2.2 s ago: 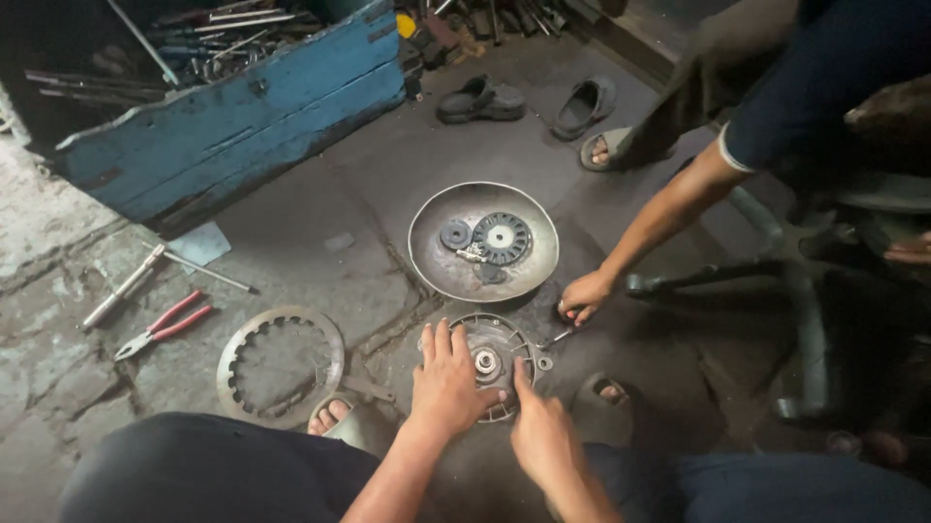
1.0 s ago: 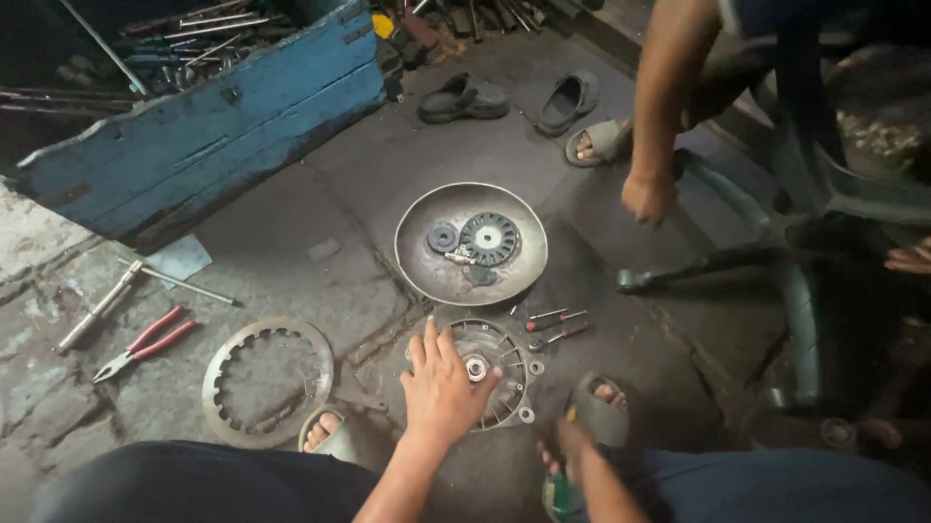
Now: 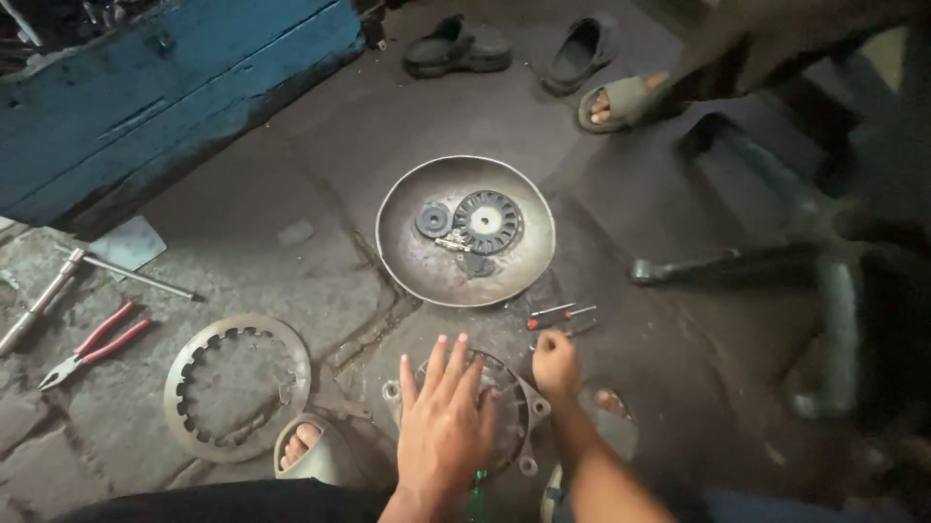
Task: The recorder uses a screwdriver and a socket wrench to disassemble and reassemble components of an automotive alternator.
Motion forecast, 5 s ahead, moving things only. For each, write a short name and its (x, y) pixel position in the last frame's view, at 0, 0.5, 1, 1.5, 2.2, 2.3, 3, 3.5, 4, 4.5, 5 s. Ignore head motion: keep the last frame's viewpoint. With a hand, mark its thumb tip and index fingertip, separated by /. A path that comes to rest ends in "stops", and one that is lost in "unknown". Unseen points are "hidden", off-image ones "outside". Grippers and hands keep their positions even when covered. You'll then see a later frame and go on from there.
ratchet wrench: (579, 330) (579, 330) (579, 330) (579, 330) (549, 324) (544, 314) (664, 469) outside (582, 504) (550, 481) (605, 518)
small steel socket: hidden hidden (576, 326) (509, 374) (484, 373) (472, 352) (516, 385) (506, 430) (482, 401) (472, 434) (544, 475)
left hand: (491, 397)/(475, 360) (493, 392)/(477, 355) (523, 393)/(504, 347) (508, 386)/(505, 367) (484, 389)/(482, 371) (477, 366)/(477, 365) (513, 431)/(507, 419) (509, 458)/(510, 430) (485, 429)/(481, 417) (463, 449)/(475, 416) (518, 495)/(543, 470)
right hand: (542, 338)/(542, 338) (511, 302)/(520, 294) (586, 333)/(577, 324) (627, 283)/(630, 302) (564, 324)/(561, 318) (556, 316)/(557, 312) (633, 418)/(628, 384) (628, 470)/(639, 433) (579, 464)/(587, 427) (551, 479)/(545, 454) (603, 407)/(571, 493)

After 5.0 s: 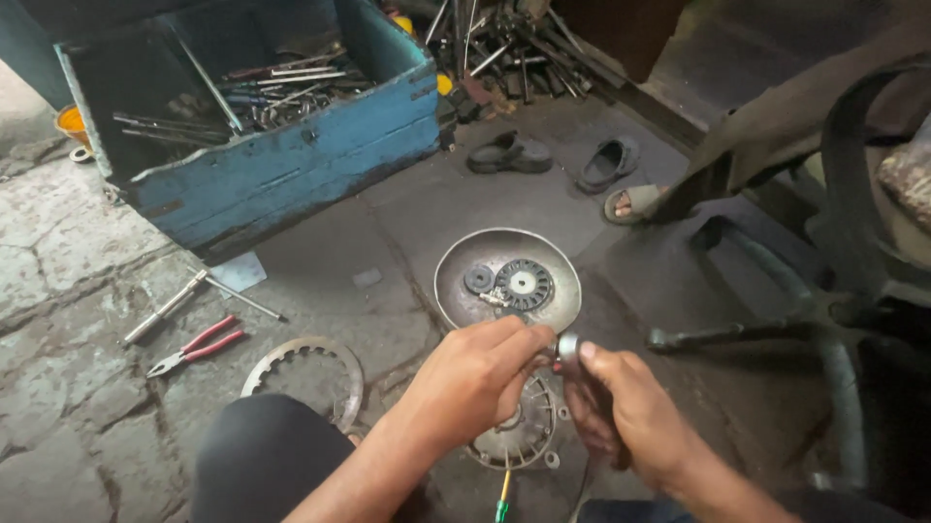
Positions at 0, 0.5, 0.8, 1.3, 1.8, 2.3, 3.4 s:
ratchet wrench: (585, 386) (568, 383) (593, 362) (641, 313) (558, 345) (597, 318) (635, 327)
small steel socket: (551, 350) (534, 353) (554, 334) (476, 333) (496, 336) (514, 339) (523, 335)
steel extension bar: (570, 356) (570, 356) (570, 356) (570, 356) (582, 348) (596, 340) (594, 317)
left hand: (535, 365)/(551, 343) (532, 367)/(541, 344) (534, 348)/(545, 323) (469, 338)/(470, 325) (481, 368)/(477, 337) (502, 351)/(502, 328) (532, 346)/(530, 326)
right hand: (591, 342)/(568, 399) (572, 343)/(587, 411) (601, 329)/(603, 387) (634, 325)/(645, 324) (567, 359)/(567, 361) (602, 337)/(602, 329) (591, 328)/(583, 319)

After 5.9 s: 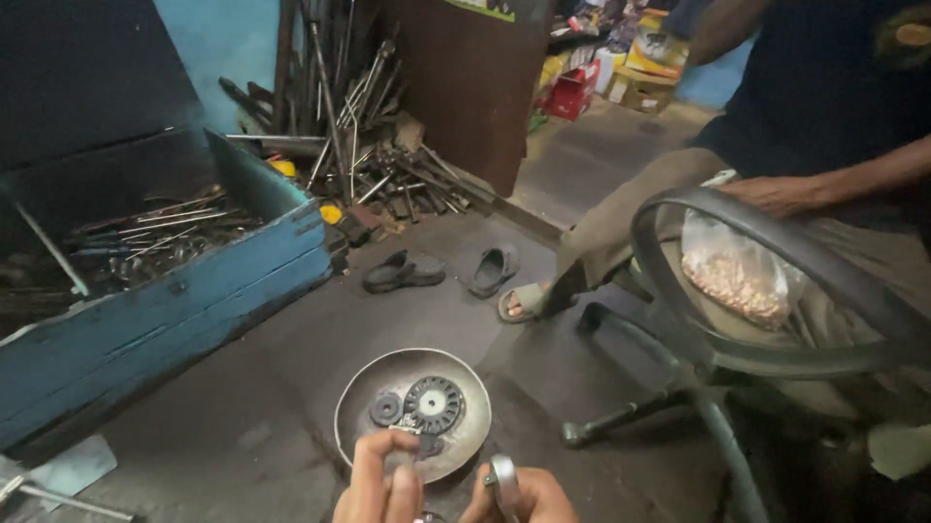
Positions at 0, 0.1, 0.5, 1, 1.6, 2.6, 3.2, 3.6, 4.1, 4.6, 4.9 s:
ratchet wrench: hidden outside outside outside (519, 500) outside outside (466, 481) (428, 508) (462, 494) (493, 489)
small steel socket: (429, 517) outside outside outside (430, 519) hidden hidden hidden hidden hidden hidden
steel extension bar: hidden outside outside outside (455, 506) outside hidden hidden hidden hidden hidden
left hand: (411, 483)/(405, 451) (416, 501)/(407, 444) outside/(412, 453) outside/(445, 471) (428, 522)/(431, 509) outside (404, 511)/outside (396, 481)/(407, 485) (365, 501)/outside (399, 489)/(407, 502) (435, 476)/(445, 493)

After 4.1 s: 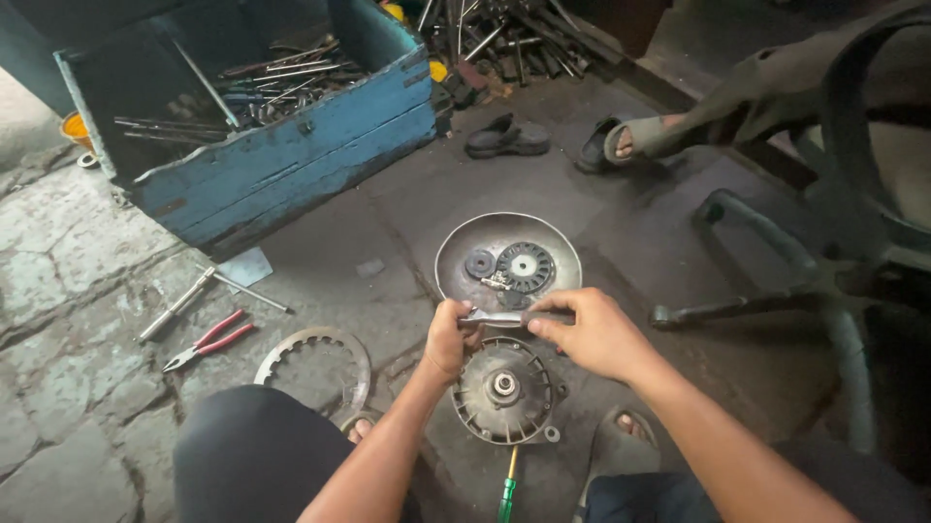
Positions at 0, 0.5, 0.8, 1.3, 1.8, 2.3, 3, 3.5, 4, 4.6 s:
ratchet wrench: (519, 318) (552, 315) (582, 318) (607, 363) (613, 370) (613, 366) (581, 337) (591, 341) (616, 383) (599, 435)
left hand: (462, 304)/(471, 324) (492, 303)/(497, 315) (526, 300)/(532, 315) (558, 352)/(547, 376) (561, 361)/(547, 385) (564, 368)/(556, 393) (566, 378)/(584, 398) (570, 377)/(583, 390) (578, 396)/(576, 389) (570, 382)/(576, 386)
right hand: (533, 327)/(530, 316) (560, 325)/(561, 306) (596, 335)/(598, 314) (622, 381)/(621, 365) (631, 390)/(627, 371) (634, 382)/(629, 365) (602, 330)/(582, 314) (607, 340)/(591, 321) (636, 377)/(639, 367) (616, 467)/(620, 462)

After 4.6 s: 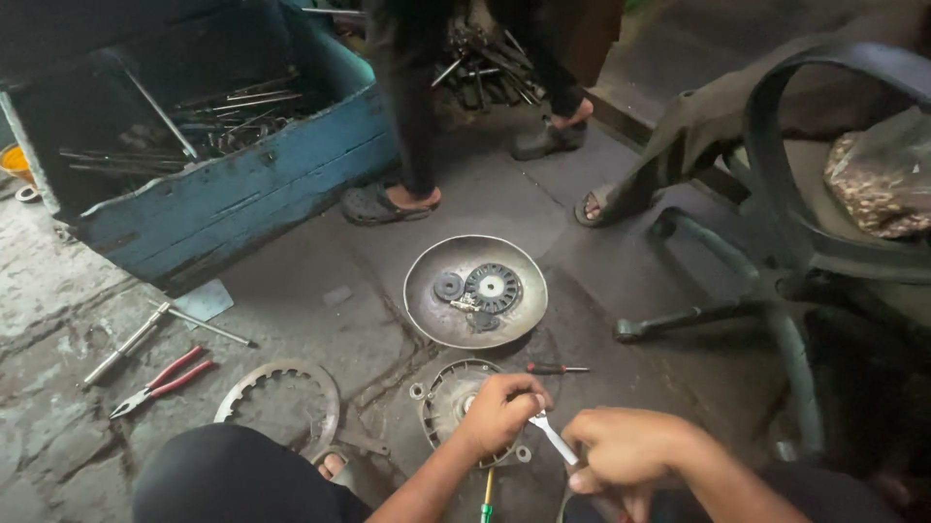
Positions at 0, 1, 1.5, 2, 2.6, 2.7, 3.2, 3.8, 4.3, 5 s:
ratchet wrench: (567, 453) (564, 460) (566, 458) (580, 443) (573, 392) (571, 394) (567, 407) (537, 406) (529, 408) (526, 400)
left hand: (537, 401)/(544, 404) (537, 404)/(535, 399) (535, 399)/(529, 420) (539, 406)/(531, 427) (540, 394)/(532, 415) (543, 394)/(536, 416) (535, 380)/(534, 410) (514, 382)/(500, 381) (467, 376)/(454, 358) (460, 371)/(452, 352)
right hand: (584, 485)/(589, 480) (573, 489)/(564, 473) (585, 487)/(581, 467) (599, 484)/(584, 451) (577, 429)/(593, 391) (581, 434)/(597, 406) (579, 447)/(584, 425) (529, 414)/(541, 415) (515, 419)/(509, 403) (521, 405)/(510, 376)

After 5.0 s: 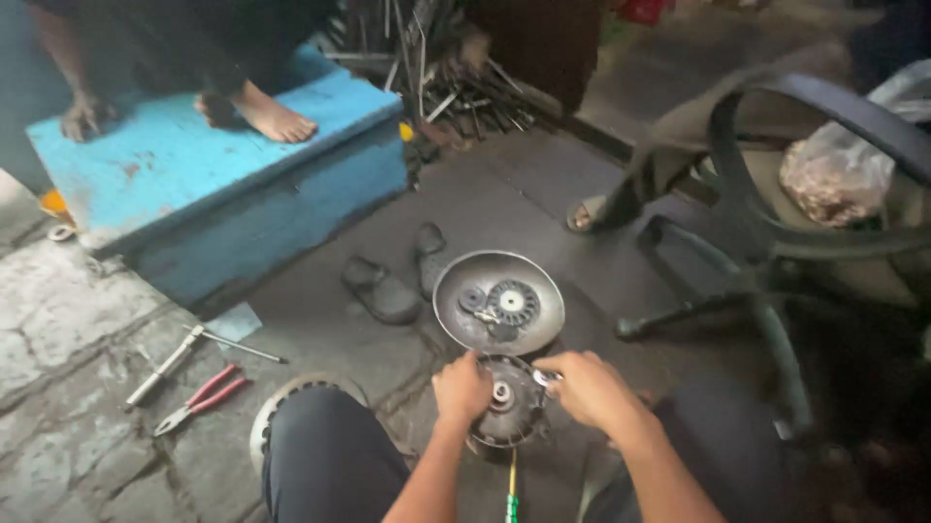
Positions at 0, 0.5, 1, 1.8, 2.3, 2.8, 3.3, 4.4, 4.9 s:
round aluminium alternator housing: (503, 401) hidden hidden (514, 378) stops
ratchet wrench: (553, 379) hidden hidden (514, 361) (525, 378) (538, 396) (547, 404) (582, 392) (559, 375)
rusty clutch pressure plate: hidden hidden hidden outside outside outside (761, 522) (725, 390) (715, 387)

